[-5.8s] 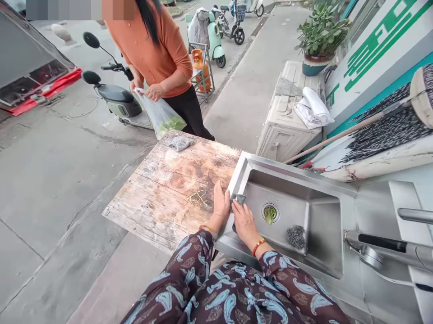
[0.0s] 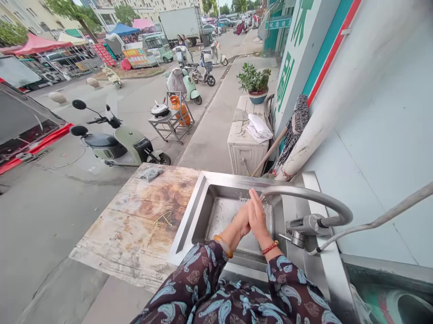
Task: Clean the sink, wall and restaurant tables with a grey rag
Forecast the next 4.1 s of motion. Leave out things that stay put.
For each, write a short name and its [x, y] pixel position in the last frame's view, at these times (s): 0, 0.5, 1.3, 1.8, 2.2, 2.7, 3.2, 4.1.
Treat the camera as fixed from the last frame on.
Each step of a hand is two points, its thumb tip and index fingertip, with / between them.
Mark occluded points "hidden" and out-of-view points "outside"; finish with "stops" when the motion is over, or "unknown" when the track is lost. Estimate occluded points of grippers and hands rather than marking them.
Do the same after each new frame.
grey rag: hidden hidden [252, 215] [255, 210] [256, 208] [257, 207] [254, 223] [238, 223]
left hand: [256, 199]/[260, 197] [258, 203]/[262, 199] [252, 200]/[254, 195] [255, 206]/[258, 203] [262, 210]/[264, 213] [251, 214]/[249, 198] [250, 213]/[250, 211] [240, 218]/[234, 209]
right hand: [250, 204]/[248, 192] [253, 203]/[251, 192] [254, 214]/[253, 201] [257, 212]/[258, 201] [260, 200]/[256, 192] [263, 211]/[262, 203] [253, 223]/[252, 211] [286, 235]/[284, 235]

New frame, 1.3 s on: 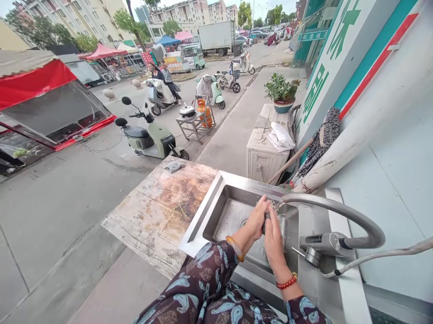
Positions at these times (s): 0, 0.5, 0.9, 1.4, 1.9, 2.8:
grey rag: [267, 219] [270, 214] [272, 212] [273, 212] [268, 226] [251, 223]
left hand: [269, 203]/[271, 199] [271, 210]/[274, 208] [278, 215]/[279, 218] [266, 217]/[266, 202] [266, 216]/[265, 214] [254, 219]/[248, 210]
right hand: [269, 218]/[269, 205] [273, 217]/[273, 206] [277, 205]/[273, 197] [279, 216]/[278, 209] [267, 226]/[267, 214] [299, 248]/[298, 247]

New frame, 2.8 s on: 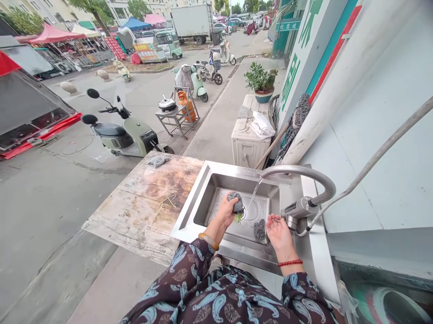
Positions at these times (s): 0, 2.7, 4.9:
grey rag: [236, 202] hidden [238, 232]
left hand: [239, 198]/[234, 192] [250, 210]/[259, 218] [236, 244]/[234, 229]

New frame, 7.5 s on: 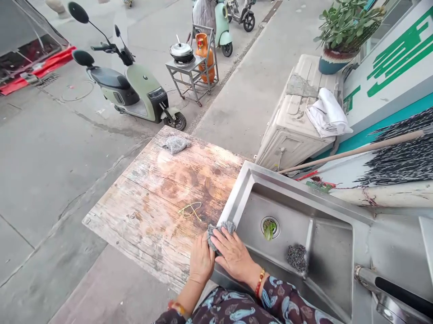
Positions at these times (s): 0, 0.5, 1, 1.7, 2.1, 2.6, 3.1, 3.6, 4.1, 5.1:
grey rag: [220, 233] [275, 174] [283, 176] [220, 239] [219, 267] [219, 307] [136, 252] [146, 216] [159, 149] [94, 211]
second crumpled grey rag: [176, 144] [176, 144] [176, 144] [176, 144] [176, 144] [176, 144] [176, 144] [176, 144] [167, 141] hidden
left hand: [212, 243]/[212, 232] [213, 240]/[212, 230] [213, 242]/[213, 233] [213, 249]/[213, 237] [187, 269]/[186, 253] [110, 306]/[117, 288] [110, 275]/[113, 263] [124, 216]/[117, 207] [124, 216]/[117, 207] [127, 218]/[125, 213]
right hand: [216, 253]/[210, 233] [281, 187]/[281, 174] [271, 184]/[274, 174] [221, 238]/[216, 229] [230, 284]/[225, 264] [229, 309]/[234, 286] [148, 249]/[149, 233] [147, 221]/[137, 218] [160, 161]/[157, 154] [109, 198]/[100, 196]

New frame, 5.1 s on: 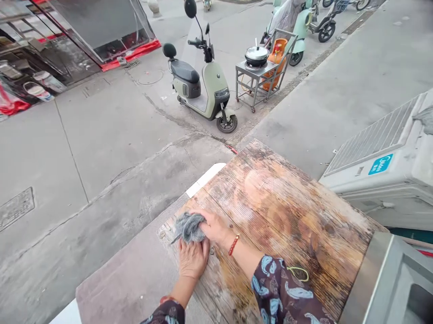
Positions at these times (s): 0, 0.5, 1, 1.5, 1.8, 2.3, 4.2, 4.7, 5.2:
grey rag: [189, 228] [248, 193] [242, 193] [197, 319] outside outside hidden hidden outside
left hand: [207, 237]/[202, 227] [208, 237]/[201, 222] [200, 240]/[197, 224] outside/[154, 309] outside/[198, 300] outside outside outside unknown
right hand: [204, 215]/[195, 208] [255, 210]/[251, 200] [242, 203]/[243, 191] outside outside outside unknown

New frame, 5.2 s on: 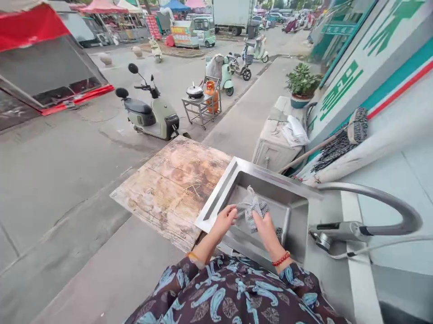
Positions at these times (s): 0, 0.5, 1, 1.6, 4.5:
grey rag: [253, 209] [281, 204] [293, 192] [287, 191] [280, 199]
metal faucet lever: [315, 238] [326, 236] [318, 233] stops
left hand: [238, 210]/[238, 207] [289, 203]/[282, 199] [302, 192]/[295, 188] [295, 190]/[288, 188] [289, 198]/[288, 198]
right hand: [252, 213]/[254, 211] [309, 227]/[312, 214] [306, 212]/[300, 205] [294, 216]/[296, 207] [291, 189]/[282, 182]

